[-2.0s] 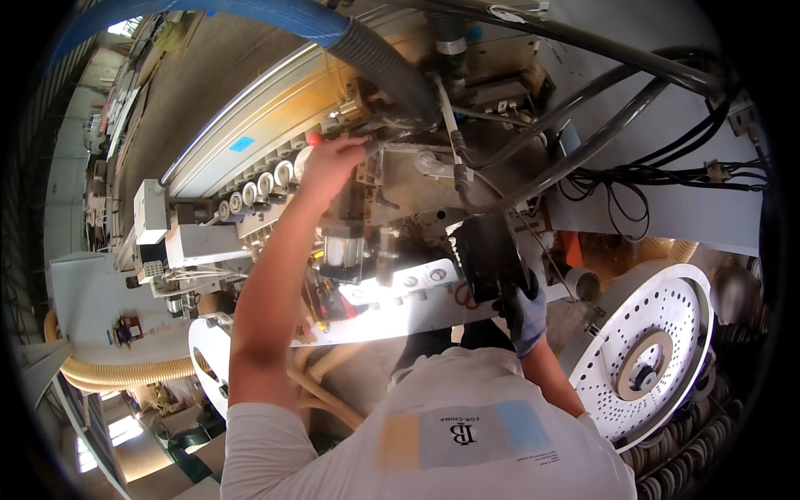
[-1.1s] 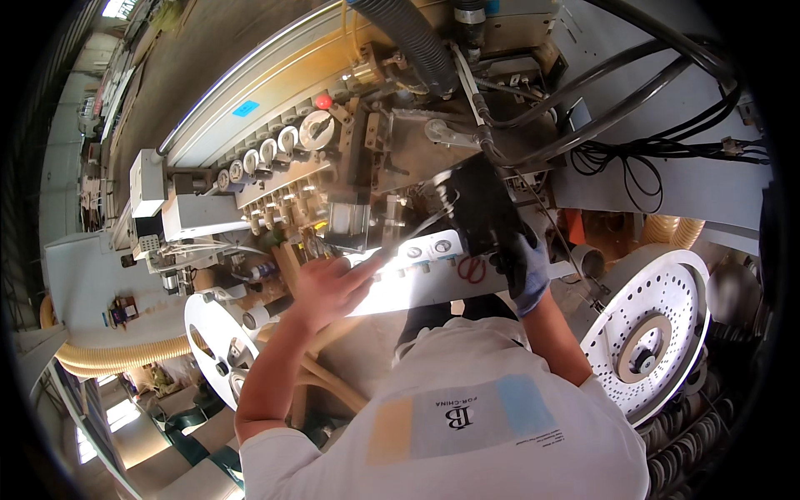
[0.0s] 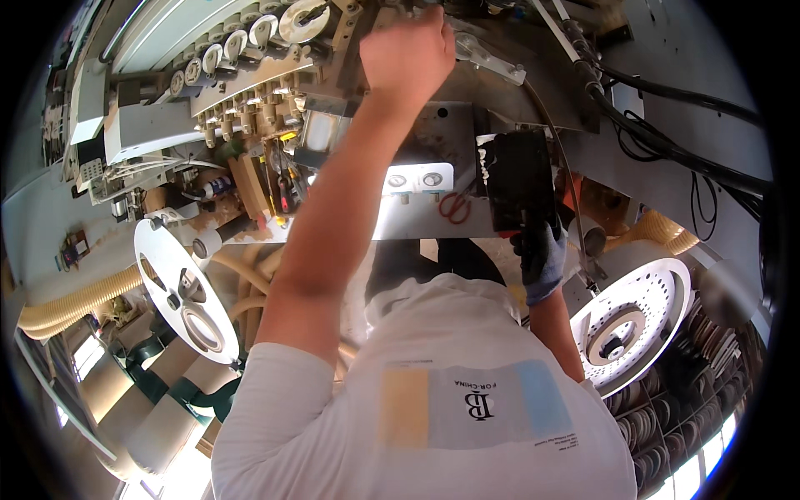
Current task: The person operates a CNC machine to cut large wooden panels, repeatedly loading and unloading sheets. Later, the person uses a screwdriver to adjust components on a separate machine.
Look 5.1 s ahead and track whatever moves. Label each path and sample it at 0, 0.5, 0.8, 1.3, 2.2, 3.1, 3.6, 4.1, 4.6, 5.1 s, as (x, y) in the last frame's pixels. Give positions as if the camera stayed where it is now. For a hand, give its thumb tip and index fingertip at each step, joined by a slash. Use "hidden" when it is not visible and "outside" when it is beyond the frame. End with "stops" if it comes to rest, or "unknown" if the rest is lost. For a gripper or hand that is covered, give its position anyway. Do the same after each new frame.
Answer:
black rectangular metal scoop: (516, 181) (513, 173) (514, 164) (510, 155) (544, 160) (522, 202) (439, 246) (432, 259) (348, 240) (332, 257)
black-handled screwdriver: (414, 25) (419, 6) outside (413, 155) (371, 225) (302, 232) (275, 175) (298, 178) stops
long scraper with red and black handle: hidden hidden hidden hidden hidden hidden hidden hidden (328, 179) (338, 214)
left hand: (446, 30)/(434, 11) (435, 4)/outside outside (360, 197)/(365, 154) (357, 267)/(347, 236) (315, 258)/(316, 246) (286, 190)/(276, 190) (327, 201)/(322, 197) (350, 282)/(349, 272) (392, 292)/(398, 287)
right hand: (539, 215)/(534, 206) (535, 209)/(530, 199) (540, 201)/(536, 195) (535, 194)/(527, 187) (559, 207)/(551, 197) (537, 239)/(517, 211) (468, 278)/(467, 261) (446, 297)/(445, 281) (387, 284)/(376, 274) (378, 282)/(367, 255)

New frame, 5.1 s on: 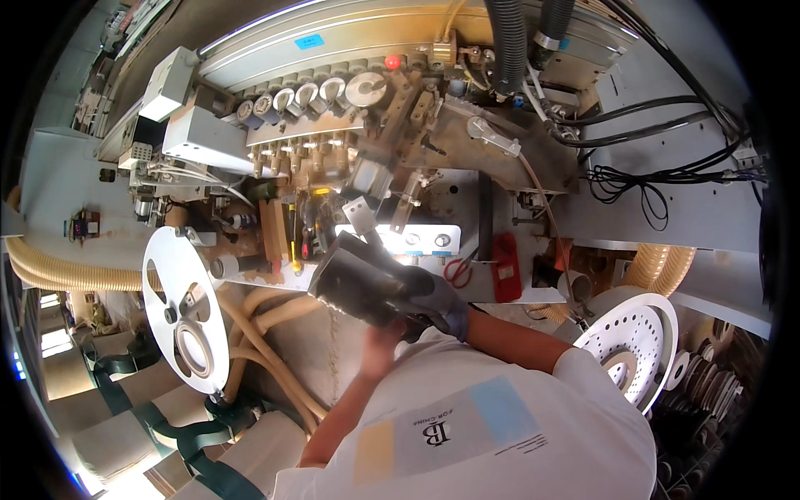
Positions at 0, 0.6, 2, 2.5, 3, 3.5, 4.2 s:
black rectangular metal scoop: (356, 281) (338, 272) (375, 298) (380, 287) (387, 280) (388, 281) (409, 249)
long scraper with red and black handle: (372, 239) (409, 217) (521, 108) (521, 110) (523, 112) (516, 113) (528, 139)
left hand: (402, 325)/(407, 322) (377, 321)/(381, 312) (402, 338)/(406, 338) (405, 328)/(409, 328) (410, 322)/(413, 323) (413, 324)/(415, 323) (401, 285)/(413, 309)
right hand: (398, 299)/(389, 278) (418, 266)/(418, 233) (540, 117)/(538, 114) (542, 120)/(540, 116) (541, 120)/(542, 117) (533, 122)/(538, 118) (553, 164)/(550, 154)

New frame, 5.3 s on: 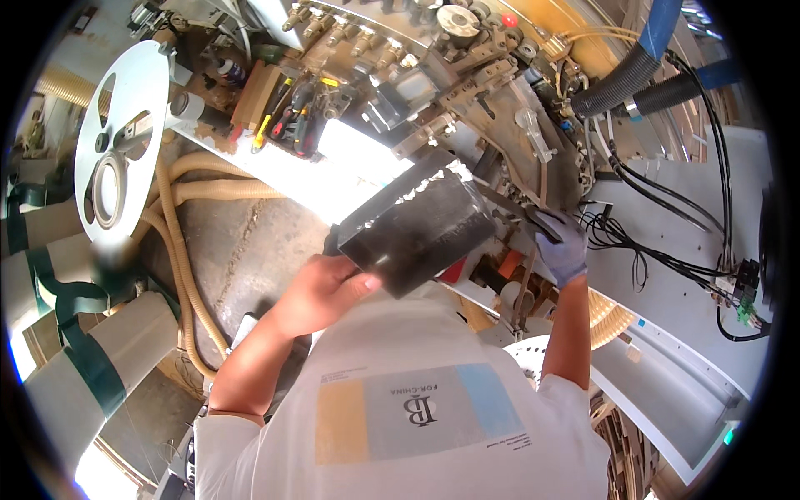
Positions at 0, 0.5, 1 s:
black rectangular metal scoop: (419, 225) (391, 197) (393, 196)
left hand: (376, 280)/(359, 288) (366, 251)/(337, 260) (370, 257)/(337, 264)
right hand: (543, 231)/(539, 210) (555, 243)/(554, 223) (545, 237)/(544, 213)

